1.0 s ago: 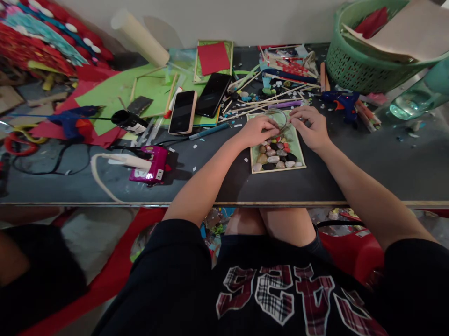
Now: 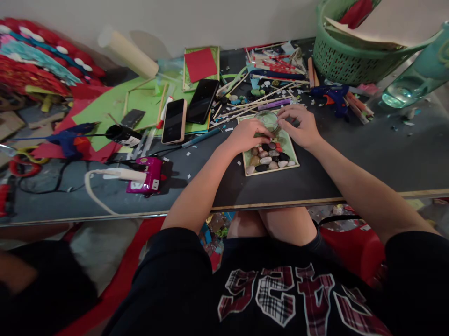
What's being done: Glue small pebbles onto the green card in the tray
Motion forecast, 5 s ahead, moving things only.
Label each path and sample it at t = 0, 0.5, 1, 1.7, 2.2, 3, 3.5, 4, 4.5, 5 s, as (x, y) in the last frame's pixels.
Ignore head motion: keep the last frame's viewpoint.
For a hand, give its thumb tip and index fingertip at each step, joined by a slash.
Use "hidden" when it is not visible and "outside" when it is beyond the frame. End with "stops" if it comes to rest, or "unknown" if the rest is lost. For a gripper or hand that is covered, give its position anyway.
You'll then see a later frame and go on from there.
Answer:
small white pebble: hidden (267, 116) (269, 117) (270, 118) (271, 119) (271, 122) (272, 123) (271, 121) (270, 125) (271, 126)
left hand: (268, 141)/(272, 140) (268, 118)/(269, 114) (271, 121)/(270, 116) (272, 122)/(270, 116) (273, 122)/(271, 117) (274, 125)/(272, 119) (273, 126)/(273, 120) (273, 125)/(273, 119) (278, 130)/(270, 125) (278, 131)/(268, 127)
right hand: (275, 120)/(277, 124) (275, 122)/(274, 121) (272, 124)/(271, 122) (272, 122)/(273, 121) (272, 121)/(273, 120) (272, 122)/(273, 119) (272, 124)/(273, 114) (270, 124)/(272, 121) (273, 125)/(272, 127) (271, 128)/(274, 126)

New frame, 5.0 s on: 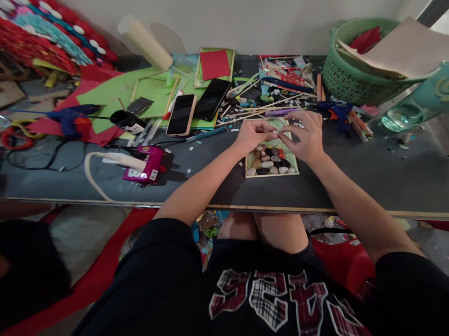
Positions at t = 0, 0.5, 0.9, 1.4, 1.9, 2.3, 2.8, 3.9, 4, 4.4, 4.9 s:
left hand: (282, 139)/(273, 133) (281, 140)/(273, 133) (280, 141)/(273, 133) (280, 140)/(274, 133) (278, 138)/(273, 132) (272, 147)/(274, 143) (273, 147)/(275, 146) (273, 145)/(275, 145) (273, 145)/(275, 146) (274, 145)/(274, 148) (273, 143)/(275, 144)
right hand: (275, 135)/(278, 133) (274, 135)/(276, 134) (275, 134)/(277, 133) (276, 134)/(277, 133) (284, 126)/(284, 127) (287, 124)/(286, 125) (286, 126)/(284, 127) (282, 130)/(281, 128) (279, 133)/(279, 130) (277, 137)/(276, 137) (278, 138)/(276, 138)

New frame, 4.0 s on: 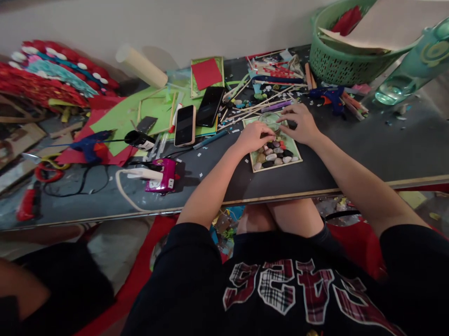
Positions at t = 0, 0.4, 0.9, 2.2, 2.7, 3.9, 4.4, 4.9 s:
left hand: (273, 138)/(276, 139) (274, 138)/(274, 141) (273, 137)/(275, 137) (274, 137)/(276, 139) (274, 137)/(275, 138) (268, 122)/(267, 113) (269, 122)/(271, 120) (268, 124)/(268, 126)
right hand: (277, 126)/(276, 123) (276, 130)/(275, 130) (277, 130)/(275, 131) (276, 132)/(273, 132) (276, 132)/(273, 132) (280, 120)/(277, 121) (274, 125)/(270, 125) (270, 129)/(270, 134)

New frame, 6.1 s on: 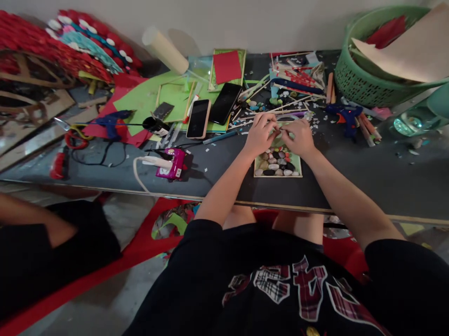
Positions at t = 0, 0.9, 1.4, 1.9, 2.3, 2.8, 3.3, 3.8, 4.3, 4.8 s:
small glue bottle: hidden (303, 108) hidden hidden hidden (300, 129) (305, 124) (302, 128) (299, 128) (296, 130)
left hand: (279, 130)/(277, 131) (267, 134)/(267, 129) (270, 127)/(266, 125) (279, 131)/(270, 119) (279, 130)/(273, 123) (275, 123)/(271, 127) (261, 120)/(261, 122) (278, 134)/(276, 131) (266, 124)/(266, 123) (268, 105)/(275, 98)
right hand: (283, 132)/(279, 135) (309, 109)/(296, 117) (284, 125)/(293, 126) (274, 130)/(276, 125) (274, 135)/(277, 131) (288, 125)/(288, 125) (297, 125)/(300, 110) (295, 126)/(296, 112) (294, 127)/(293, 114) (291, 127)/(285, 118)

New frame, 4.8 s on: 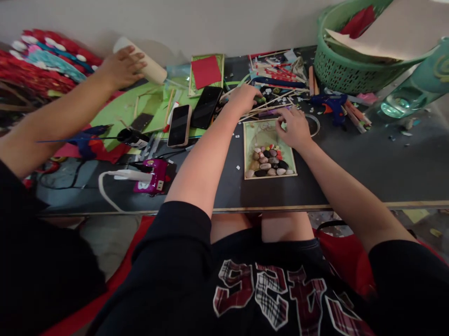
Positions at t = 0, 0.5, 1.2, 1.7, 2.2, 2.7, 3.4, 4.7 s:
left hand: (252, 105)/(259, 97) (255, 100)/(250, 94) (257, 118)/(258, 116) (266, 117)/(269, 119) (262, 112)/(265, 126) (258, 112)/(266, 117) (265, 113)/(264, 118) (255, 144)/(258, 142)
right hand: (278, 123)/(271, 114) (277, 123)/(270, 114) (273, 120)/(274, 103) (266, 129)/(265, 112) (266, 128)/(264, 115) (292, 107)/(295, 97) (268, 124)/(267, 123) (271, 120)/(274, 120)

